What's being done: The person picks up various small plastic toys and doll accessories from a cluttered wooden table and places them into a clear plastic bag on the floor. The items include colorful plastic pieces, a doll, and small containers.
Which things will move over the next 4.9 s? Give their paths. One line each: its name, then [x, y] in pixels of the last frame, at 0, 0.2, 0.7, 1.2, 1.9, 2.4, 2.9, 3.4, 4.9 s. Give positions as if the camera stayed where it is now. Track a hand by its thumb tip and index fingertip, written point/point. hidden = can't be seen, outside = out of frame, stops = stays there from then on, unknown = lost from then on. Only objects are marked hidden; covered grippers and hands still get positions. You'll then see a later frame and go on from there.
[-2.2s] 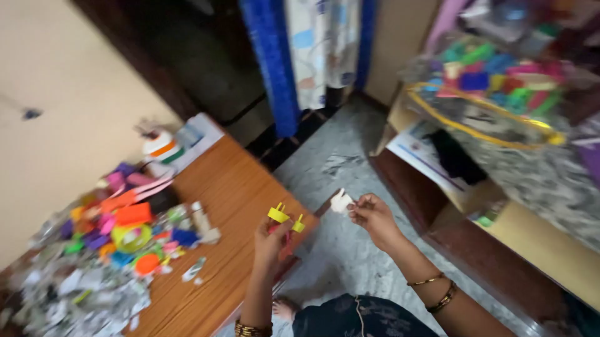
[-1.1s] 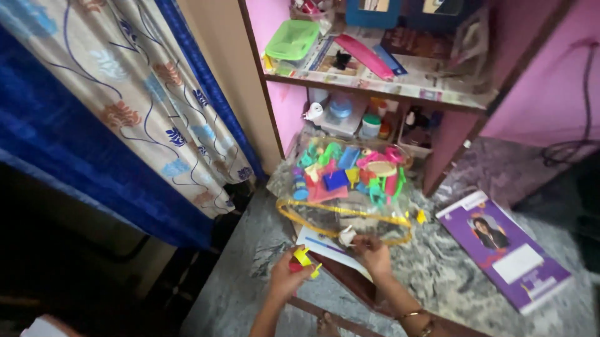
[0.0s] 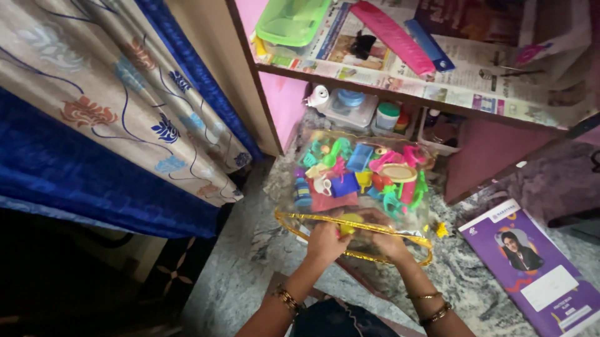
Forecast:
yellow plastic toy table: [349, 225] [373, 201] [385, 218] stops
pinkish-red plastic toy chair: [331, 239] [334, 229] [341, 230] [376, 191] stops
clear plastic bag with gold trim: [356, 195] [356, 195] [356, 195] [360, 196] [368, 208] stops
left hand: [350, 236]/[340, 211] [353, 235]/[339, 209] [338, 216]/[342, 213] [345, 230]/[344, 212] [316, 265]/[317, 252] outside outside outside outside
right hand: [360, 230]/[358, 216] [381, 219]/[389, 206] [346, 235]/[348, 226] [390, 220]/[390, 200] [342, 278]/[351, 246] outside outside outside outside

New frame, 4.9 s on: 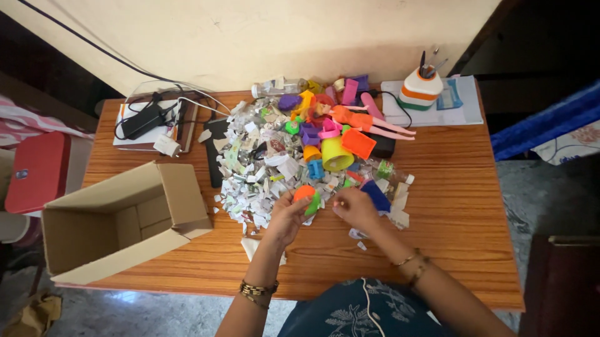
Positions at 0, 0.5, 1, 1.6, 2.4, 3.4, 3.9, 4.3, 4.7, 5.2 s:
orange toy fruit with green leaves: [306, 197] [325, 199] [373, 215] [441, 239] outside outside outside outside outside outside
left hand: [307, 199]/[306, 190] [326, 200]/[324, 187] [379, 229]/[367, 186] [358, 210]/[362, 203] [534, 291]/[526, 281] outside outside outside outside outside
right hand: [336, 207]/[337, 201] [405, 190]/[398, 186] [382, 217]/[379, 208] [454, 246]/[452, 236] outside outside outside outside outside outside

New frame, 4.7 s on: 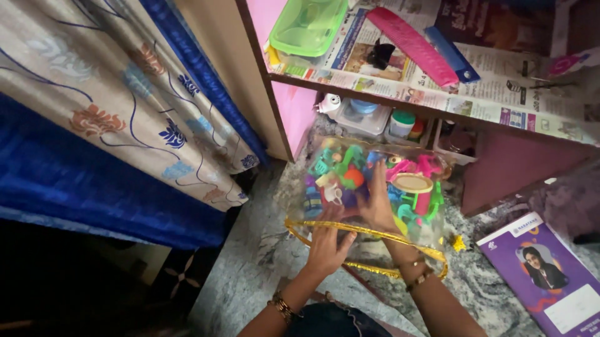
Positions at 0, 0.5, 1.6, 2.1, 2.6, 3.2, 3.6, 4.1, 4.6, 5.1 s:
left hand: [353, 234]/[340, 207] [336, 267]/[319, 242] outside outside outside outside outside outside outside outside
right hand: [358, 191]/[378, 163] [345, 281]/[345, 253] outside outside outside outside outside outside outside outside

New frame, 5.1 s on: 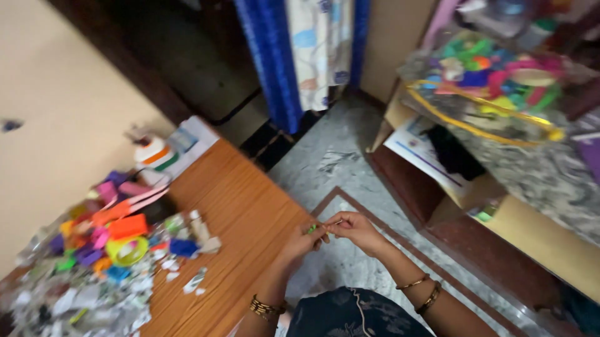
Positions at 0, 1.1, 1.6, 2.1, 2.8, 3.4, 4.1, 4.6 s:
small green plastic toy: [312, 227] [474, 156] hidden hidden hidden hidden hidden hidden
clear plastic bag with gold trim: [487, 89] [487, 89] [492, 81] [494, 72] [470, 87] [470, 87] hidden hidden
left hand: [326, 226]/[328, 233] [474, 138]/[458, 133] [474, 86]/[470, 93] [479, 93]/[474, 88] [422, 129]/[422, 129] [351, 209]/[345, 199] [224, 272]/[218, 259] [154, 291]/[150, 278]
right hand: [330, 228]/[325, 226] [476, 169]/[472, 170] [486, 113]/[488, 111] [482, 91]/[525, 68] [446, 143]/[463, 121] [383, 216]/[381, 192] [269, 247]/[261, 227] [167, 266]/[161, 256]

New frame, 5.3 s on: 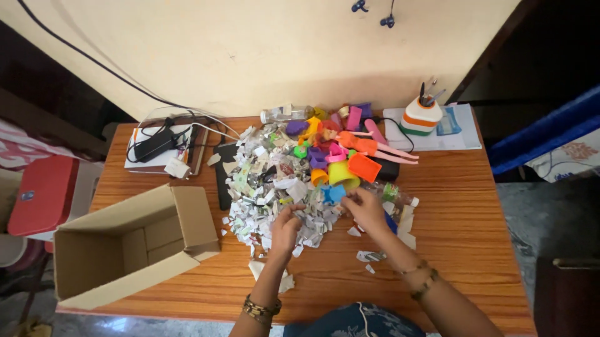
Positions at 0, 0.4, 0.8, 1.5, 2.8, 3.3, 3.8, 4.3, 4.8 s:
light blue toy chair: [333, 193] [363, 235] [371, 248] [364, 251] [418, 278] [429, 277] [429, 277] [432, 285] outside
small orange toy cup: [319, 176] [319, 176] [325, 178] [325, 184] [416, 244] [428, 246] [428, 245] [431, 252] [519, 326]
orange rectangular toy tray: [364, 168] [364, 168] [364, 168] [364, 168] [364, 168] [364, 168] [362, 159] [375, 173] [487, 276]
left hand: [298, 221]/[304, 208] [316, 198]/[314, 189] [318, 182]/[318, 176] [318, 187]/[319, 180] [399, 244]/[404, 232] [386, 205]/[395, 219] [352, 174]/[355, 167] [366, 177]/[363, 175] [453, 247]/[458, 251]
right hand: [344, 201]/[346, 200] [369, 220]/[362, 222] [363, 234]/[361, 228] [355, 239]/[353, 235] [407, 249]/[408, 235] [429, 247]/[425, 238] [429, 248]/[425, 239] [435, 256]/[427, 247] [526, 329]/[508, 311]

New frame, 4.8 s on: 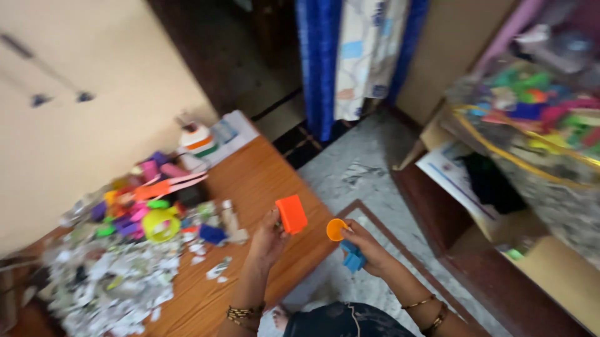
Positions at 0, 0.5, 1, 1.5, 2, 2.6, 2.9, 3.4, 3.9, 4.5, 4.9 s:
light blue toy chair: [352, 256] [478, 286] [536, 287] [527, 212] hidden hidden hidden [567, 102] [577, 100] stops
small orange toy cup: [337, 229] [470, 249] [535, 253] [526, 187] [522, 129] [539, 92] [534, 94] stops
orange rectangular toy tray: [292, 213] [435, 217] [492, 175] [516, 122] [521, 80] [501, 91] [500, 91] [509, 84] [502, 87] stops
left hand: [274, 209]/[280, 210] [399, 209]/[401, 203] [465, 181]/[466, 176] [488, 138]/[488, 132] [502, 94]/[495, 94] [496, 112]/[492, 117] [496, 120]/[498, 110] [517, 110]/[545, 94] [547, 91]/[548, 67] [516, 122]/[519, 99] [475, 154]/[475, 134]
right hand: [344, 227]/[336, 224] [483, 257]/[478, 245] [555, 256]/[546, 246] [536, 184]/[539, 177] [526, 128]/[548, 113] [539, 89]/[566, 89] [554, 96]/[556, 98] [580, 105]/[584, 104] [574, 101]/[593, 87] [539, 106]/[566, 92] [490, 157]/[512, 135]

